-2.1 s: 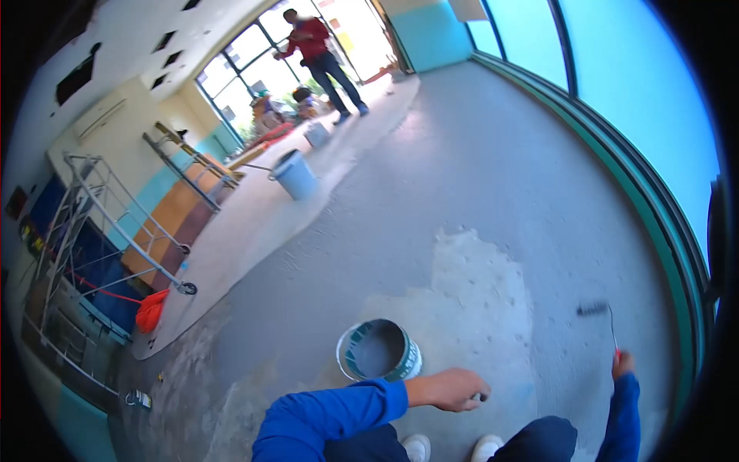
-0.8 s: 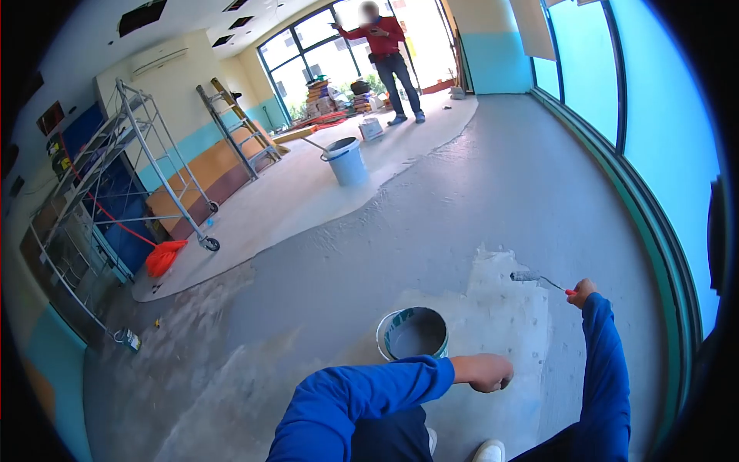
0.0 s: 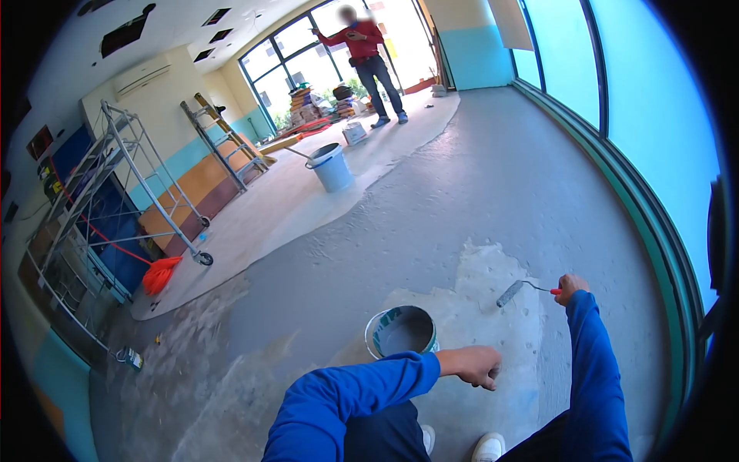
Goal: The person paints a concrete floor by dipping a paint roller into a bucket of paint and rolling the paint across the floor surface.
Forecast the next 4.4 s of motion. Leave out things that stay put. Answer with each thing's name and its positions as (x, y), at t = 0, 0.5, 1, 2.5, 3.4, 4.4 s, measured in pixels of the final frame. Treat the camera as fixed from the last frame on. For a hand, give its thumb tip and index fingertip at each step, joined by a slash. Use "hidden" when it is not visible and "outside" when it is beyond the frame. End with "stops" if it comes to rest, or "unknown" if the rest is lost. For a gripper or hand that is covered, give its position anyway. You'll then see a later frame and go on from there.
small paint roller with red handle: (532, 285) (531, 283) (530, 284) (529, 286) (529, 285) (551, 273)
left hand: (490, 387)/(481, 382) (492, 386)/(486, 380) (491, 386)/(492, 378) stops
right hand: (560, 297)/(563, 292) (560, 296)/(563, 292) (559, 295)/(563, 292) (557, 295)/(561, 292) (557, 296)/(560, 292) (575, 295)/(583, 299)

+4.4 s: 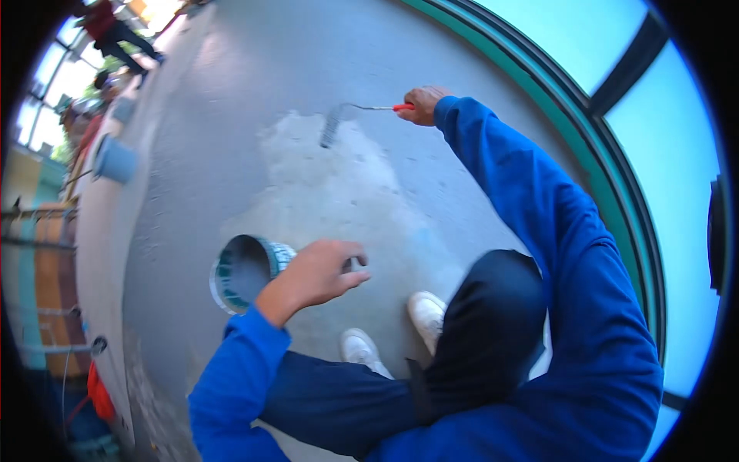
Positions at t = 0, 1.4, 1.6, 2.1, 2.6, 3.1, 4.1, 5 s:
small paint roller with red handle: (358, 107) (525, 244) (553, 296) (502, 164) (524, 200) (557, 236) (538, 233) (404, 95)
left hand: (365, 277)/(360, 265) (381, 267)/(379, 261) (382, 271)/(381, 265) (373, 267)/(370, 261) (376, 266)/(374, 260) (376, 265)/(373, 259) (380, 264)/(377, 257) (352, 274)/(348, 265)
right hand: (403, 116)/(418, 115) (543, 289)/(545, 287) (565, 340)/(567, 339) (519, 196)/(523, 200) (544, 239)/(547, 242) (573, 274)/(575, 275) (556, 274)/(560, 275) (421, 115)/(425, 114)

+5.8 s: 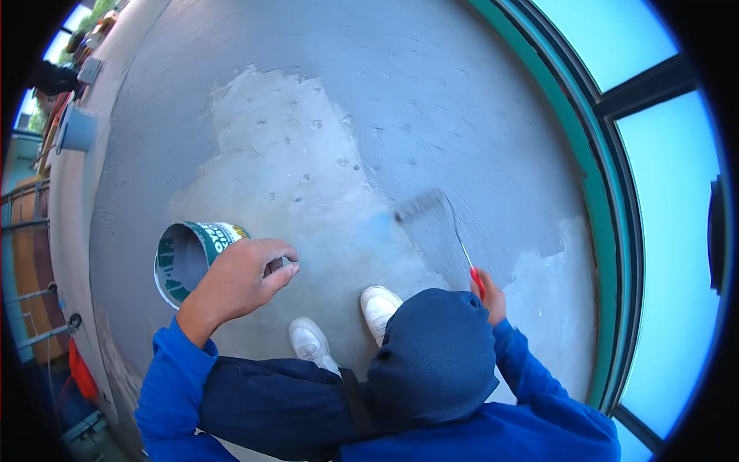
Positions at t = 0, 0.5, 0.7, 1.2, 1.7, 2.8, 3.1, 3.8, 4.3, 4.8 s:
small paint roller with red handle: (454, 222) (349, 82) (372, 118) (456, 227) (137, 191) (156, 286) (171, 275) (180, 268) (193, 275) (271, 270)
left hand: (292, 271)/(291, 264) (159, 264)/(157, 254) (107, 220)/(106, 213) (98, 201)/(96, 199) (124, 247)/(122, 246) (119, 224)/(117, 217) (113, 237)/(111, 232) (108, 245)/(106, 240) (109, 250)/(106, 247) (112, 249)/(110, 247)
right hand: (474, 281)/(477, 268) (370, 114)/(373, 108) (402, 163)/(401, 154) (482, 291)/(485, 280) (198, 243)/(212, 221) (174, 309)/(171, 290) (181, 281)/(181, 266) (227, 316)/(220, 292) (238, 325)/(245, 306) (322, 345)/(328, 327)

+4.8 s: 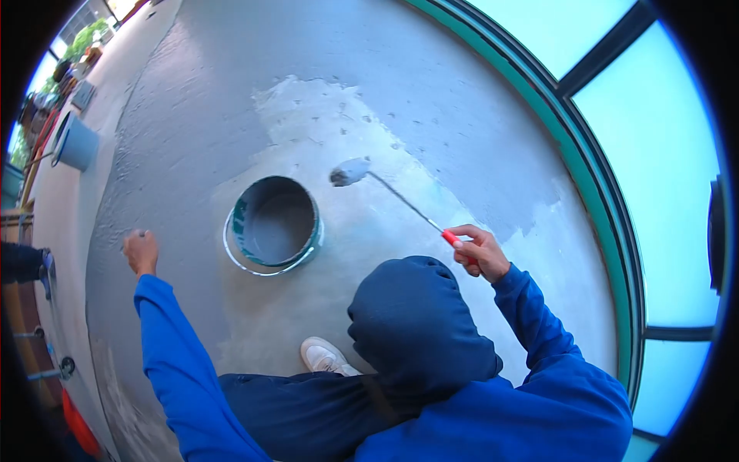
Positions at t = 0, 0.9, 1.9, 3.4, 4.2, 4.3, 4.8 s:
small paint roller with red handle: (396, 194) (397, 132) (406, 165) (519, 238) (404, 101) (403, 100) (501, 229)
left hand: (146, 233)/(142, 234) (165, 211)/(161, 206) (220, 232)/(219, 212) (273, 224)/(275, 207) (263, 230)/(262, 212) (260, 231)/(260, 212) (278, 219)/(280, 204)
right hand: (457, 243)/(450, 235) (425, 157)/(422, 153) (436, 193)/(431, 195) (542, 277)/(537, 278) (419, 123)/(425, 127) (418, 122)/(425, 126) (524, 269)/(524, 265)

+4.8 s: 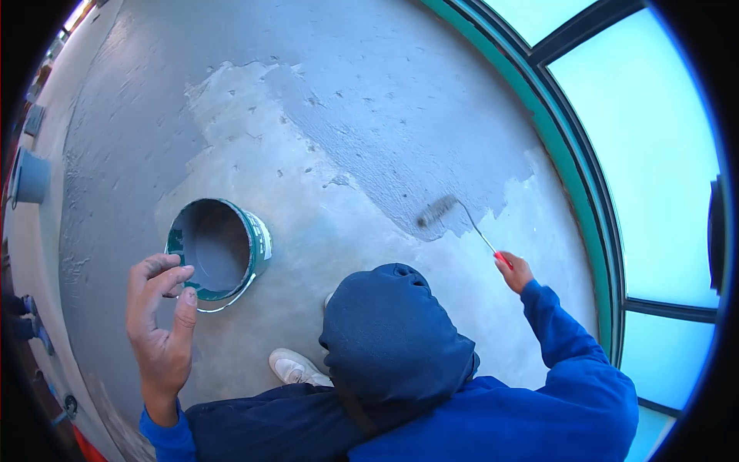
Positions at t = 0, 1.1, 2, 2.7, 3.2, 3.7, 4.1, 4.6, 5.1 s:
small paint roller with red handle: (470, 217) (362, 154) (206, 250) (200, 233) (242, 236) (234, 246) (337, 154) (287, 85) (348, 136)
left hand: (187, 295)/(185, 273) (171, 313)/(166, 290) (111, 357)/(94, 344) (87, 340)/(75, 322) (92, 346)/(79, 328) (91, 330)/(82, 310) (96, 332)/(86, 308) (144, 358)/(134, 338) (141, 371)/(130, 348)
right hand: (497, 261)/(497, 256) (396, 194)/(398, 190) (260, 219)/(256, 214) (270, 217)/(261, 202) (322, 255)/(321, 249) (318, 259)/(314, 270) (385, 211)/(380, 200) (310, 113)/(308, 103) (381, 180)/(378, 166)

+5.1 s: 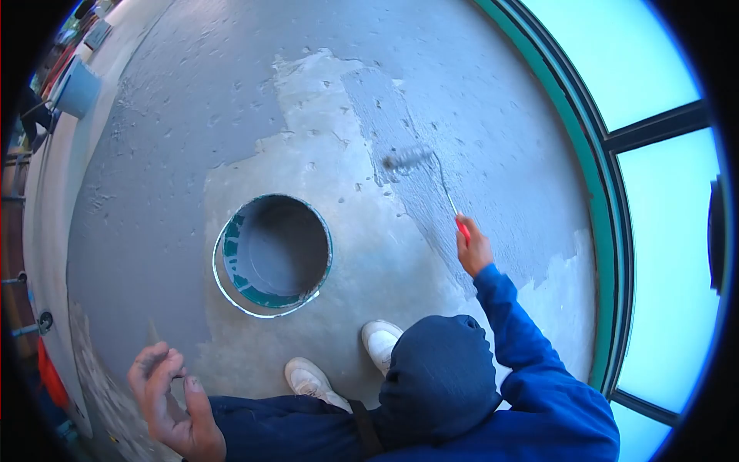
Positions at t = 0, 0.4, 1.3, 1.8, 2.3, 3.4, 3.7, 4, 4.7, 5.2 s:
small paint roller with red handle: (441, 176) (432, 186) (400, 118) (451, 218) (390, 106) (448, 170) (437, 142) (407, 67) (443, 118) (414, 75)
left hand: (182, 386)/(170, 357) (184, 398)/(172, 370) (181, 419)/(164, 397) (186, 416)/(171, 392) (177, 399)/(163, 375) (180, 383)/(169, 356) (179, 378)/(169, 353) (174, 367)/(162, 343) (181, 366)/(169, 340) (181, 385)/(167, 359)
right hand: (459, 230)/(460, 215) (448, 240)/(450, 225) (419, 167)/(415, 152) (469, 282)/(471, 266) (397, 148)/(399, 136) (468, 227)/(469, 211) (449, 186)/(449, 175) (417, 98)/(419, 90) (460, 163)/(459, 151) (427, 111)/(426, 102)

